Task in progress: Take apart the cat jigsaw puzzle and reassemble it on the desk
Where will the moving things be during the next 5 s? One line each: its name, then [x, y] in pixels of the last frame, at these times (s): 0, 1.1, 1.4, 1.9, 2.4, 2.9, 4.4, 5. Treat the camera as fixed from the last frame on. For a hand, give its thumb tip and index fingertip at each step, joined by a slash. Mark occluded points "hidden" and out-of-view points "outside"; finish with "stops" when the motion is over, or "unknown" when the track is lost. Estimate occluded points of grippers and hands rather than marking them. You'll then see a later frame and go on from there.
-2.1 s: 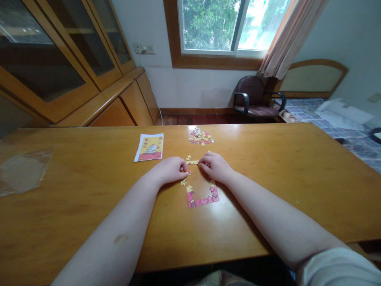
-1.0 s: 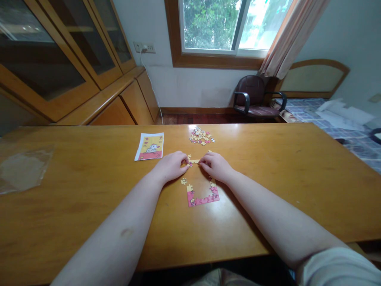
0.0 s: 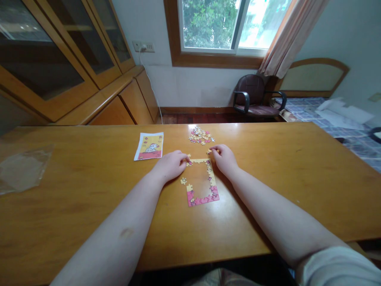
yellow jigsaw edge piece: hidden [179, 170] [180, 168] [181, 170] [181, 171] [188, 172] [190, 169] [190, 168]
left hand: [185, 162]/[189, 162] [176, 158]/[175, 159] [180, 172]/[178, 168] [180, 174]/[179, 169] [180, 174]/[180, 170] [186, 175]/[187, 170] [190, 170]/[188, 168] [188, 166]/[188, 162]

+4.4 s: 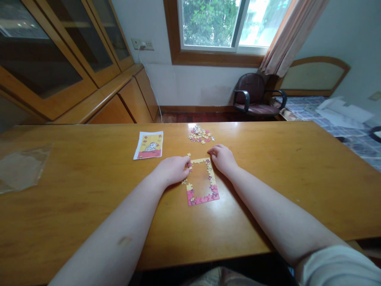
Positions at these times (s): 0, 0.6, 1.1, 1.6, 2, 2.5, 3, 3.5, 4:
yellow jigsaw edge piece: [211, 153] [211, 153] [212, 151] [209, 152] [197, 160] [196, 160] [189, 170] stops
left hand: [189, 169]/[188, 167] [188, 166]/[188, 161] [183, 176]/[181, 173] [187, 169]/[185, 168] [193, 164]/[193, 159] [192, 161]/[190, 157] [186, 172]/[186, 169] [186, 174]/[186, 171] [183, 179]/[184, 175]
right hand: [213, 153]/[208, 154] [214, 153]/[208, 153] [213, 153]/[211, 152] [213, 153]/[209, 150] [198, 162]/[200, 156] [200, 159]/[200, 157] [200, 162]/[198, 164] [197, 168]/[194, 168] [195, 180]/[190, 173]

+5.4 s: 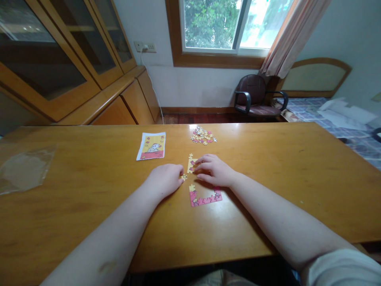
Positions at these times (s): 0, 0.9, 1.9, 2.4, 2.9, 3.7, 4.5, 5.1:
yellow jigsaw edge piece: [190, 156] [190, 156] [190, 156] [183, 160] [180, 162] [184, 176] [193, 180] [192, 179]
left hand: [182, 179]/[181, 176] [186, 177]/[186, 174] [186, 167]/[187, 164] [182, 162]/[185, 160] [178, 163]/[180, 163] [179, 177]/[179, 177] [188, 180]/[188, 180] [189, 179]/[187, 180]
right hand: [197, 177]/[194, 173] [197, 177]/[194, 173] [196, 186]/[191, 175] [203, 159]/[201, 161] [205, 157]/[203, 160] [204, 158]/[202, 161] stops

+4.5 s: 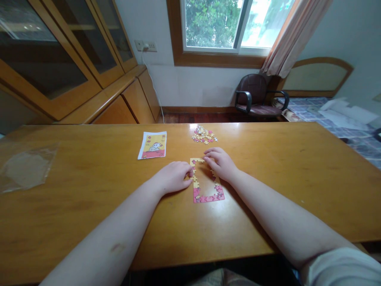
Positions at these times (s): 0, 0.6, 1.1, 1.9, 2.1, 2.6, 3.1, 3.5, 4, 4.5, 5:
left hand: [190, 179]/[189, 179] [190, 178]/[188, 179] [196, 194]/[195, 184] [189, 194]/[189, 184] [188, 192]/[189, 183] [189, 180]/[189, 182] [190, 180]/[190, 179] [191, 181]/[193, 170] [191, 178]/[191, 161] [192, 171]/[190, 159] [182, 140]/[184, 142]
right hand: [205, 158]/[204, 160] [205, 159]/[203, 161] [204, 159]/[203, 162] [204, 160]/[203, 162] [204, 160]/[203, 162] [204, 158]/[203, 161] [209, 152]/[214, 163] [211, 151]/[213, 160] [210, 152]/[210, 160] [208, 154]/[208, 159] [220, 142]/[217, 141]

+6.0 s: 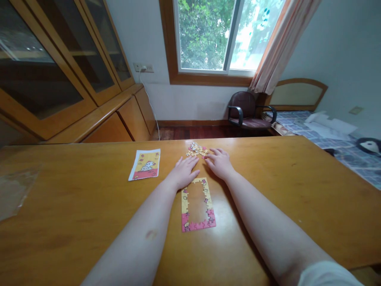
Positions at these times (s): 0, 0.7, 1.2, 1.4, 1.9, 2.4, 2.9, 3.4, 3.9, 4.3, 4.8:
left hand: [199, 170]/[200, 160] [196, 166]/[197, 162] [190, 162]/[191, 162] [187, 161]/[190, 157] [184, 161]/[189, 158] [178, 160]/[182, 155] [180, 161]/[182, 154] [185, 160]/[183, 157] stops
right hand: [206, 159]/[205, 157] [209, 157]/[208, 162] [208, 150]/[207, 147] [204, 150]/[203, 146] [221, 161]/[220, 167] [191, 154]/[189, 148] [198, 148]/[195, 144] [196, 148]/[194, 148] [206, 163]/[204, 162] [209, 164]/[208, 160] [207, 164]/[204, 154]

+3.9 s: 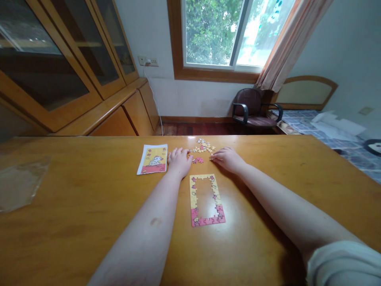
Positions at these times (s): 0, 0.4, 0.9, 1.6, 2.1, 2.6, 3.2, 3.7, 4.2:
left hand: [191, 156]/[189, 152] [191, 156]/[189, 152] [191, 156]/[189, 152] [191, 155]/[189, 152] [197, 158]/[192, 152] [200, 161]/[198, 155] [196, 157]/[193, 151] [195, 156]/[192, 150] [191, 156]/[191, 148]
right hand: [213, 160]/[210, 158] [216, 160]/[214, 156] [214, 160]/[211, 150] [197, 160]/[196, 148] [217, 153]/[214, 149] [206, 154]/[206, 156] [198, 156]/[197, 147] [215, 151]/[214, 150] [200, 153]/[200, 146]

